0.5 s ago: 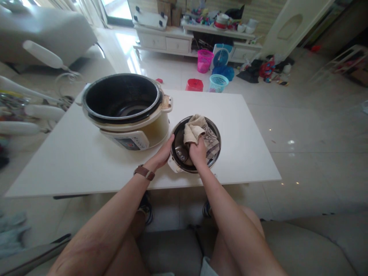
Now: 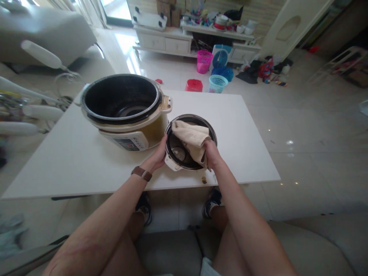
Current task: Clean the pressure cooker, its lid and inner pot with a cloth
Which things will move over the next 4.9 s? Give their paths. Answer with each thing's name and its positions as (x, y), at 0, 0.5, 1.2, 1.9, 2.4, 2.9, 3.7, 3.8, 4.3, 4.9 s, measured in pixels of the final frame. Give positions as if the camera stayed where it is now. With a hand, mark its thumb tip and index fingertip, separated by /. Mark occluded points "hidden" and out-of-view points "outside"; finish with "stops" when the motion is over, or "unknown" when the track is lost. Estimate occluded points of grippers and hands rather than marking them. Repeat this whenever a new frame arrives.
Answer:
beige patterned cloth: (193, 138) (197, 131) (216, 126) (203, 135) (212, 133) stops
right hand: (200, 136)/(194, 132) (195, 141)/(195, 132) (212, 133)/(214, 124) (207, 135)/(205, 129) (218, 134)/(219, 128) stops

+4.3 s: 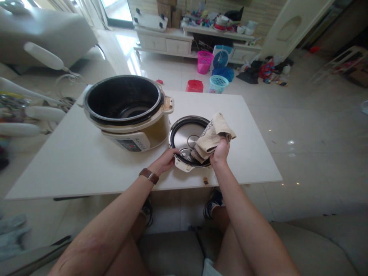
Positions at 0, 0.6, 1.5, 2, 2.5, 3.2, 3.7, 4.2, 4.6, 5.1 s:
beige patterned cloth: (214, 135) (213, 135) (211, 136) (211, 136) (212, 136) (223, 132) (221, 133) (219, 134) stops
left hand: (182, 154)/(180, 152) (184, 156)/(184, 151) (188, 156)/(185, 150) (189, 156)/(186, 148) (188, 157)/(186, 150) (187, 155)/(187, 154) (187, 154)/(187, 153) (188, 155)/(182, 148) (184, 155)/(172, 140) (183, 156)/(183, 158)
right hand: (220, 135)/(221, 130) (220, 135)/(220, 130) (218, 135)/(218, 132) (218, 136)/(218, 132) (219, 136)/(219, 131) (230, 135)/(231, 128) (229, 135)/(228, 129) stops

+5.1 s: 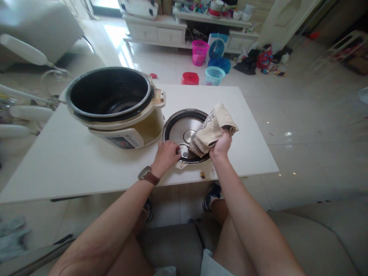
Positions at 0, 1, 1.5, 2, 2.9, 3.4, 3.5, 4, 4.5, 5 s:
round pressure cooker lid: (189, 136) (186, 132) (186, 132) (192, 137) (195, 134) (202, 139) (200, 138) (206, 141) (212, 139) (210, 140)
beige patterned cloth: (214, 128) (210, 127) (191, 144) (172, 121) (194, 141) (180, 125) (177, 121) (159, 116) (185, 131) (201, 136)
left hand: (179, 152)/(180, 154) (178, 141)/(179, 139) unknown
right hand: (222, 129)/(222, 122) (219, 125)/(215, 119) (206, 125)/(197, 131) (215, 135)/(216, 135) (216, 135)/(215, 136) (224, 132)/(220, 132) (224, 132)/(220, 132) (229, 131)/(223, 131) stops

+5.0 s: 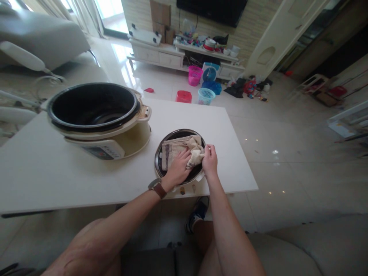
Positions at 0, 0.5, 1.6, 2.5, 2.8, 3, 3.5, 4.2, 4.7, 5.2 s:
beige patterned cloth: (183, 151) (186, 155) (179, 144) (161, 131) (181, 146) (177, 145) (180, 150) (187, 166) (176, 148) (188, 159)
left hand: (193, 165)/(199, 154) (182, 161)/(184, 160) (184, 149)/(185, 144) (166, 142)/(165, 140) (182, 156)/(187, 147) (177, 155)/(186, 146) (175, 160)/(181, 154) (181, 170)/(184, 170) (174, 150)/(177, 147) (185, 167)/(186, 166)

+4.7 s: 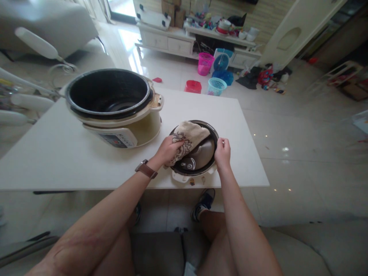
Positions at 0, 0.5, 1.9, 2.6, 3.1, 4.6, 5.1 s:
beige patterned cloth: (187, 140) (198, 151) (195, 144) (193, 141) hidden (197, 144) (197, 145)
left hand: (186, 141)/(188, 138) (196, 159)/(196, 158) (198, 160)/(204, 148) (193, 154)/(197, 143) unknown

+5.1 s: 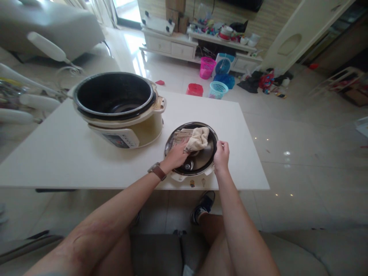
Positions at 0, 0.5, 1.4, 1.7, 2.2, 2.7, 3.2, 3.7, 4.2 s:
round pressure cooker lid: (191, 150) (192, 149) (190, 147) (191, 147) (192, 147) (193, 148) (215, 141) (227, 137) (227, 138)
beige patterned cloth: (198, 147) (198, 148) (190, 137) (195, 141) (196, 151) (179, 133) (179, 132) (180, 135) (182, 138)
right hand: (219, 139)/(217, 144) (221, 141)/(218, 145) (218, 140)/(215, 143) (219, 141)/(216, 143) (220, 142)/(218, 145) (220, 141)/(217, 144) (241, 146)/(237, 149) (239, 149)/(245, 150) (233, 151)/(243, 153)

